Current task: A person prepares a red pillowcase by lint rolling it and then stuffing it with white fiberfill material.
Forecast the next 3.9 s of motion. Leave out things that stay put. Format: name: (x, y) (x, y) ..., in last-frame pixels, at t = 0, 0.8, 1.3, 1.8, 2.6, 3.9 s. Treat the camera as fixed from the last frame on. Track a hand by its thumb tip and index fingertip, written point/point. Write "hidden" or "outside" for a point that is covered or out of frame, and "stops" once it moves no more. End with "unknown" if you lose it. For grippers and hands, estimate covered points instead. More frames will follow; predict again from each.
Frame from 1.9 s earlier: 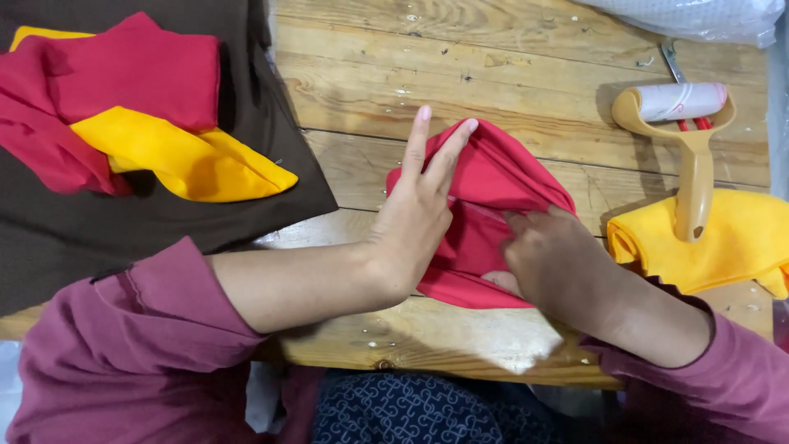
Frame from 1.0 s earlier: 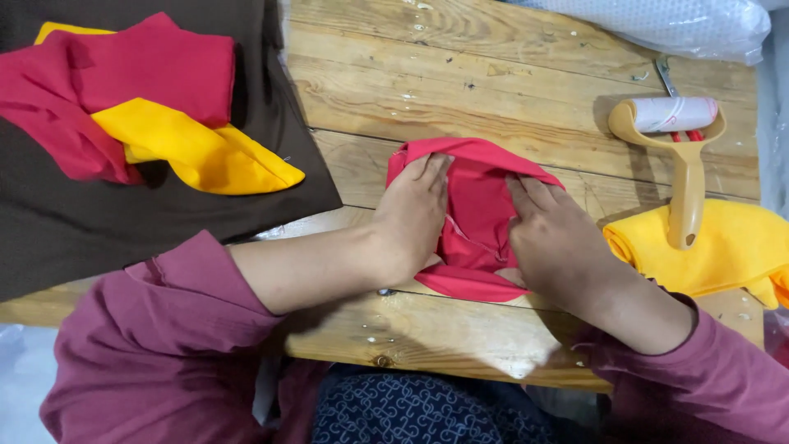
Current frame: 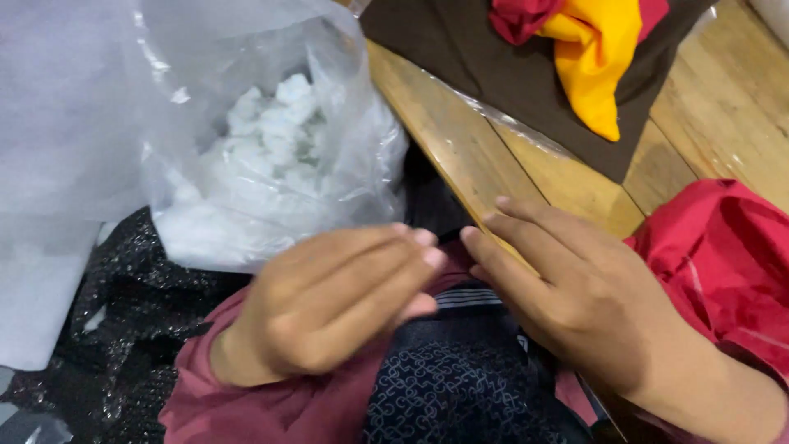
clear plastic bag of fiberfill: (271, 148) (334, 170) (326, 157) (317, 156) (339, 188) (536, 107)
left hand: (440, 292)/(435, 256) (245, 187)/(208, 102) (212, 143)/(202, 106) (320, 197)/(319, 168) (391, 243)/(348, 118) (504, 207)/(593, 131)
right hand: (487, 260)/(474, 232) (329, 100)/(286, 91) (362, 108)/(339, 53) (335, 212)/(319, 177) (385, 200)/(355, 181) unknown

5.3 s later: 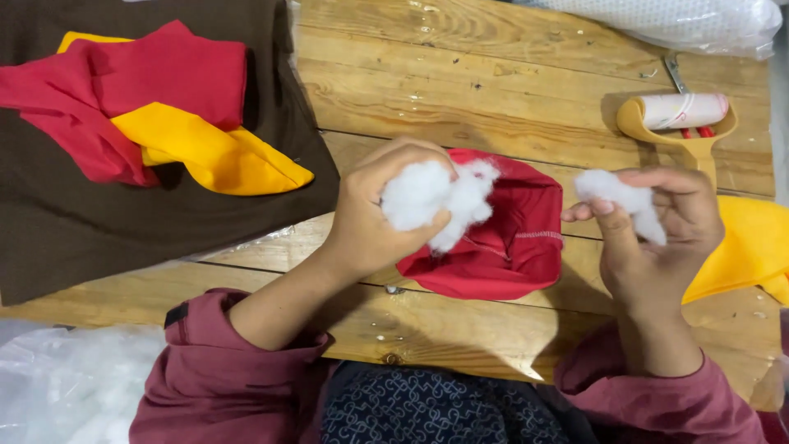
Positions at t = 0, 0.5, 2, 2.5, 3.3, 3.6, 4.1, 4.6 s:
red pillowcase: (491, 232) (478, 239) (495, 215) stops
clump of white fiberfill: (438, 200) (458, 229) (480, 239) (454, 222) (467, 223) (473, 224) (482, 216) (484, 216)
left hand: (455, 211)/(452, 181) (445, 252)/(451, 213) (505, 274)/(501, 183) (479, 236)/(464, 197) (447, 228)/(468, 197) (488, 226)/(486, 212) (470, 222)/(481, 196) (452, 222)/(470, 192)
right hand: (588, 196)/(621, 190) (526, 241)/(508, 228) (526, 234)/(514, 230) (626, 211)/(626, 207) (517, 228)/(506, 214) (495, 272)/(506, 224) (568, 196)/(572, 198) (571, 202)/(568, 191)

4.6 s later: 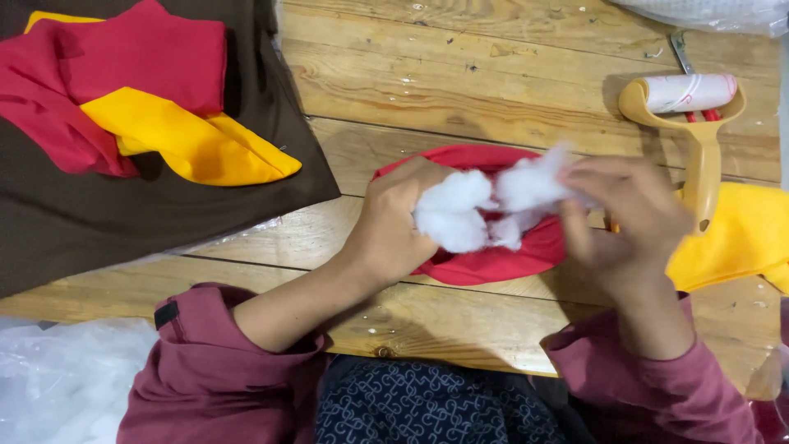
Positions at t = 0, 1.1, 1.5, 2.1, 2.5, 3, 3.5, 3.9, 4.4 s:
clump of white fiberfill: (478, 207) (481, 221) (491, 223) (478, 209) (486, 221) (485, 238) (471, 214) (474, 221) (487, 238)
left hand: (444, 213)/(463, 182) (477, 225)/(487, 204) (466, 215)/(480, 204) (453, 203)/(467, 183) (445, 219)/(470, 200) (469, 232)/(490, 217) (420, 201)/(429, 181) (452, 212)/(461, 193) (472, 236)/(493, 224)
right hand: (570, 192)/(566, 180) (491, 230)/(494, 199) (552, 211)/(543, 215) (506, 241)/(513, 227) (491, 248)/(491, 255) (503, 247)/(508, 212) (599, 173)/(576, 185) (517, 208)/(509, 194) (526, 225)/(510, 222)

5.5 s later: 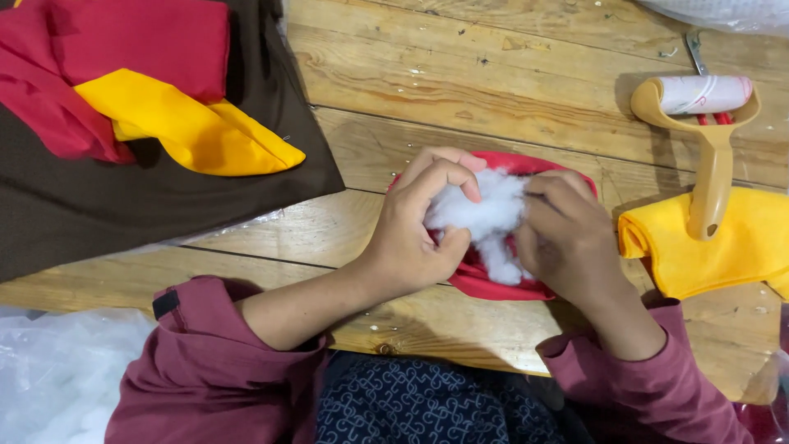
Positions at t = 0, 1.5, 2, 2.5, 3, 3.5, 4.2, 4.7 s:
clump of white fiberfill: (483, 217) (489, 217) (498, 231) (512, 251) (499, 227) (493, 237) (516, 222) (494, 240)
left hand: (451, 224)/(473, 202) (469, 230)/(489, 210) (464, 233)/(501, 178) (480, 233)/(525, 230) (431, 186)/(464, 153) (486, 214)/(484, 165) (442, 186)/(443, 178) (488, 265)/(468, 245)
right hand: (534, 210)/(520, 215) (466, 257)/(472, 248) (494, 253)/(508, 221) (541, 244)/(527, 236) (609, 193)/(614, 186) (561, 224)/(541, 246) (601, 202)/(605, 197) (494, 244)/(504, 237)

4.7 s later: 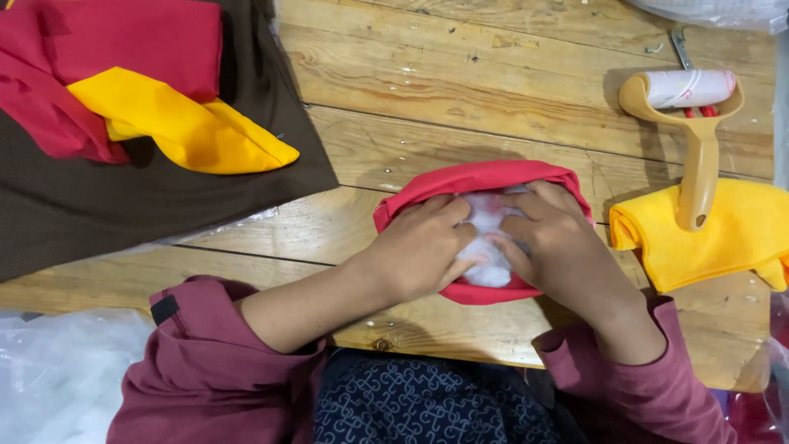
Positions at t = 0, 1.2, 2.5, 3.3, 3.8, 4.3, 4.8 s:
red pillowcase: (483, 229) (504, 229) (483, 210) (483, 202) (491, 220) (479, 217) (467, 197)
clump of white fiberfill: (488, 234) (491, 232) (484, 227) (475, 208) (486, 223) (476, 220) (488, 199)
left hand: (483, 260)/(462, 240) (444, 193)/(490, 165) (453, 216)/(441, 214) (424, 197)/(413, 172) (424, 223)/(428, 194) (424, 225)/(432, 164) (481, 225)/(489, 183)
right hand: (488, 238)/(498, 232) (460, 252)/(468, 264) (502, 252)/(510, 244) (467, 250)/(446, 230) (445, 245)/(436, 238) (526, 227)/(529, 184) (534, 210)/(520, 207)

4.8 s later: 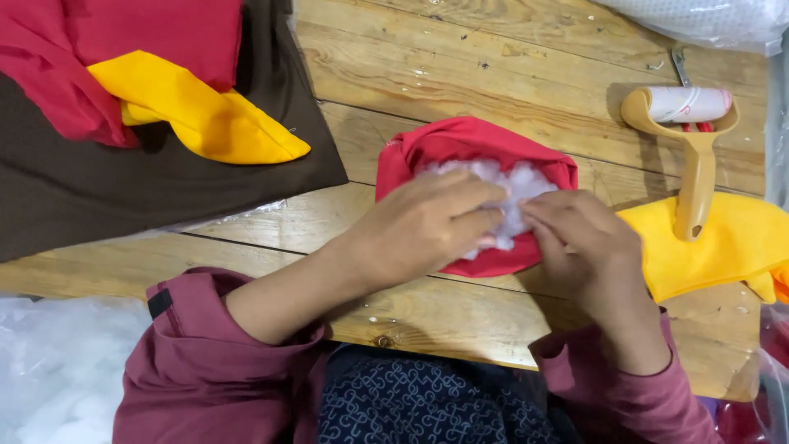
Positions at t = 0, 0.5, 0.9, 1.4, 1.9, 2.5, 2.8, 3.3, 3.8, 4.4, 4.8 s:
red pillowcase: (478, 197) (473, 213) (425, 242) stops
clear plastic bag of fiberfill: (64, 372) (64, 372) (64, 372) (64, 372) (62, 440) outside outside (64, 436) (40, 406) stops
clump of white fiberfill: (499, 200) (460, 220) (460, 220) (460, 220) (460, 220) (460, 220) (460, 220) (460, 220) hidden hidden hidden
clump of white fiberfill: hidden hidden hidden hidden (135, 396) outside outside outside (499, 316) (558, 175) (520, 168)
left hand: (492, 225)/(503, 183) (471, 215)/(474, 200) (374, 375)/(369, 356) outside outside outside outside outside/(27, 415) outside/(213, 287) (578, 216)/(589, 174) (505, 186)/(542, 156)
right hand: (544, 212)/(531, 209) (529, 234)/(521, 225) (399, 351)/(397, 342) outside (170, 373)/(110, 386) outside outside outside (515, 343)/(510, 247) (571, 222)/(570, 188) (539, 214)/(569, 174)

